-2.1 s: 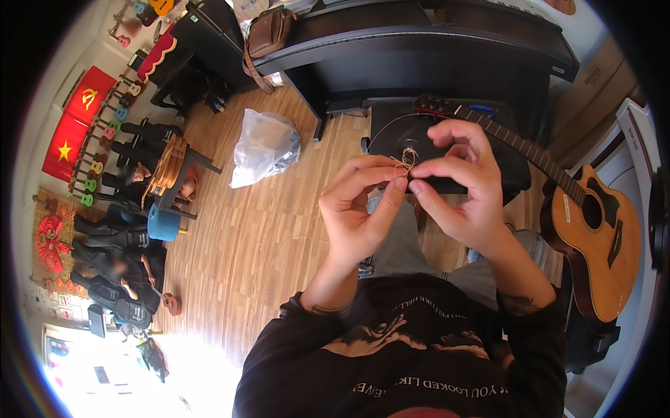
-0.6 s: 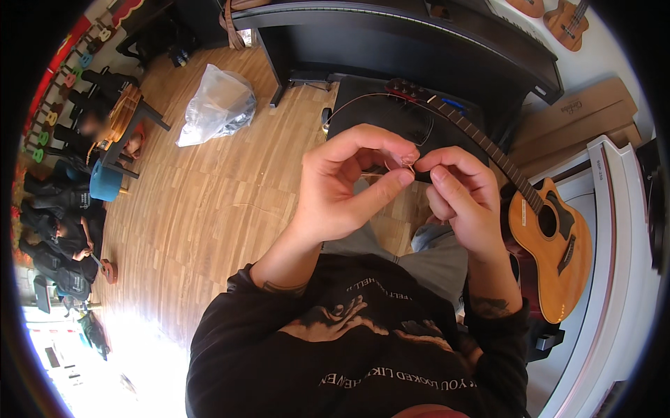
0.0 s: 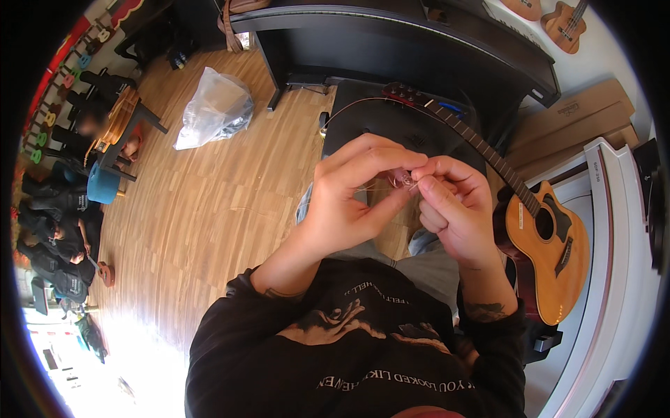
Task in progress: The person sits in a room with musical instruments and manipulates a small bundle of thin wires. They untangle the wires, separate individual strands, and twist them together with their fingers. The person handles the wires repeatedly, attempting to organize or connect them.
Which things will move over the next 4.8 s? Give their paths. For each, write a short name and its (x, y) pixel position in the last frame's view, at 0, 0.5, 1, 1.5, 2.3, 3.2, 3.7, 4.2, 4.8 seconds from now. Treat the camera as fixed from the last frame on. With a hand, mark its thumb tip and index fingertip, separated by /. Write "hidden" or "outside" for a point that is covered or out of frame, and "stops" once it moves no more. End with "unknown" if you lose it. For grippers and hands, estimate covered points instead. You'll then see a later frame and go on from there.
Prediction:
tangled bundle of thin guitar strings: (406, 180) (406, 170) (412, 185) (426, 192) (423, 188) (426, 193) (423, 191) (413, 181) (409, 177)
left hand: (408, 189)/(414, 161) (399, 186)/(402, 160) (409, 198)/(417, 168) (411, 206)/(415, 186) (414, 204)/(415, 190) (413, 202)/(420, 186) (415, 196)/(422, 181) (400, 186)/(402, 183) (387, 171)/(402, 165)
right hand: (428, 184)/(420, 177) (423, 177)/(416, 168) (433, 185)/(426, 182) (439, 193)/(436, 190) (434, 197)/(433, 185) (432, 202)/(433, 194) (430, 203)/(430, 193) (421, 192)/(424, 180) (419, 193)/(421, 179)

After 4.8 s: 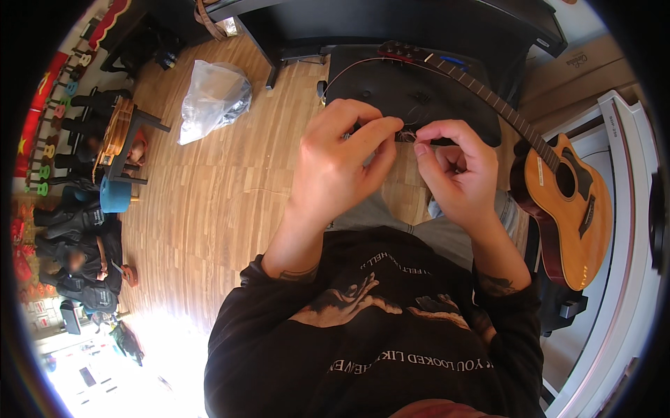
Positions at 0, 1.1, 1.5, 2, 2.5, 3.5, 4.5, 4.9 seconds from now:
tangled bundle of thin guitar strings: (407, 136) (390, 152) (388, 163) (392, 151) (385, 119) (409, 95) (436, 117) (435, 121)
left hand: (382, 132)/(396, 123) (314, 105)/(334, 105) (265, 91)/(266, 73) (259, 127)/(255, 115) (369, 125)/(370, 113) (397, 95)/(390, 85) (418, 119)/(418, 107) (421, 123)/(423, 111)
right hand: (423, 152)/(422, 137) (405, 159)/(403, 149) (403, 167)/(399, 160) (406, 152)/(401, 145) (399, 121)/(392, 105) (425, 102)/(416, 89) (419, 137)/(443, 109) (422, 131)/(437, 121)

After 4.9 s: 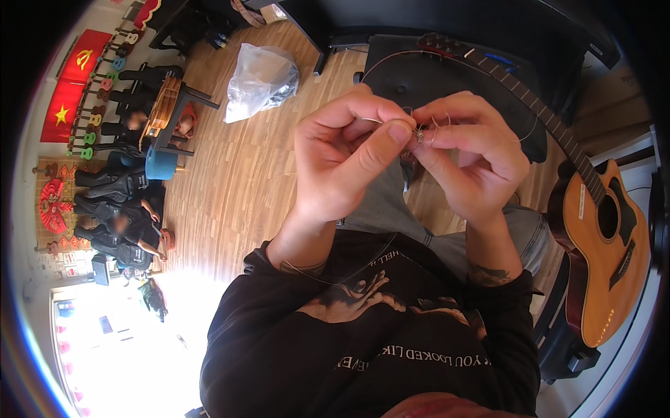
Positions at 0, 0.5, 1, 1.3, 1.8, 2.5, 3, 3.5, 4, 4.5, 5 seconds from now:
tangled bundle of thin guitar strings: (424, 134) (420, 129) (419, 128) (415, 135) (416, 124) (418, 126) (430, 111) (421, 124) (406, 136) (404, 129) (406, 124)
left hand: (402, 136)/(404, 121) (399, 132)/(402, 120) (400, 137)/(396, 124) (396, 148)/(395, 135) (394, 136)/(391, 124) (399, 131)/(399, 130) (345, 103)/(339, 91) (405, 128)/(402, 113) (383, 115)/(385, 96) (391, 128)/(387, 117) (380, 121)/(378, 111)
right hand: (413, 144)/(426, 134) (420, 141)/(428, 121) (413, 147)/(424, 122) (408, 154)/(416, 135) (422, 142)/(420, 117) (426, 132)/(435, 117) (444, 113)/(443, 104) (436, 115)/(428, 106) (423, 141)/(423, 122) (425, 130)/(426, 111) (425, 136)/(427, 110)

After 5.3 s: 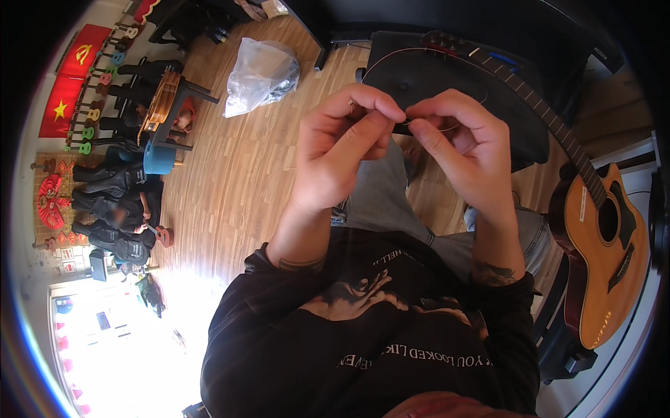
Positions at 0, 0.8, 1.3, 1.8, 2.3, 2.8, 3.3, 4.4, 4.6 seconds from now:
tangled bundle of thin guitar strings: (408, 120) (418, 134) (418, 117) (419, 118) (408, 120) (403, 123) (412, 122) (419, 124) (423, 128)
left hand: (378, 119)/(396, 116) (402, 134)/(395, 126) (403, 131)/(396, 122) (408, 123)/(401, 117) (373, 118)/(396, 118) (368, 103)/(381, 91) (399, 135)/(401, 111) (388, 119)/(401, 106) (401, 136)/(408, 118)
right hand: (416, 130)/(415, 116) (426, 123)/(425, 114) (427, 128)/(434, 99) (428, 130)/(432, 113) (426, 128)/(427, 111) (423, 133)/(423, 116) unknown

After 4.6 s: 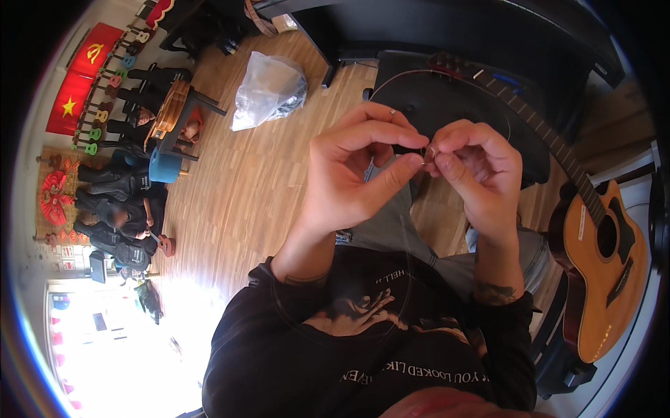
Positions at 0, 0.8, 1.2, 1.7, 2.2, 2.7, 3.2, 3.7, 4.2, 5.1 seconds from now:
tangled bundle of thin guitar strings: (429, 154) (429, 157) (425, 150) (434, 152) (440, 147) (438, 149) (436, 146) (438, 152) (434, 149) (406, 142)
left hand: (408, 160)/(415, 143) (422, 164)/(431, 143) (412, 153)/(417, 136) (424, 156)/(420, 144) (432, 157)/(425, 140) (426, 160)/(422, 143) (424, 154)/(420, 137) (417, 153)/(424, 139) (412, 163)/(413, 140) (379, 144)/(390, 134)
right hand: (442, 160)/(444, 146) (446, 167)/(446, 151) (438, 161)/(439, 148) (443, 155)/(447, 147) (449, 155)/(456, 142) (446, 159)/(453, 147) (444, 159)/(448, 151) (443, 159)/(450, 150) (449, 157)/(459, 145) (415, 151)/(414, 145)

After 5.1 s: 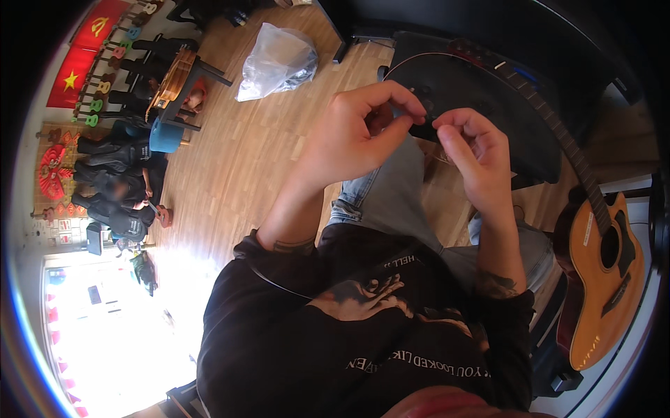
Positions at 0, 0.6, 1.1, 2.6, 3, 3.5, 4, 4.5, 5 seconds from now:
tangled bundle of thin guitar strings: (431, 121) (473, 120) (437, 101) (437, 125) (447, 119) (449, 123) (451, 122) (446, 123) (450, 130)
left hand: (402, 120)/(414, 111) (369, 89)/(386, 85) (429, 116)/(426, 95) (414, 137)/(414, 116) (426, 122)/(432, 118) (440, 140)/(440, 130) (445, 132)/(446, 125) (435, 131)/(436, 124) (434, 127)/(440, 126)
right hand: (441, 132)/(439, 125) (501, 114)/(481, 90) (454, 111)/(446, 97) (453, 140)/(467, 112) (460, 135)/(465, 111) (462, 136)/(465, 122) (458, 137)/(465, 129) (469, 131)/(478, 137) (463, 149)/(485, 164)

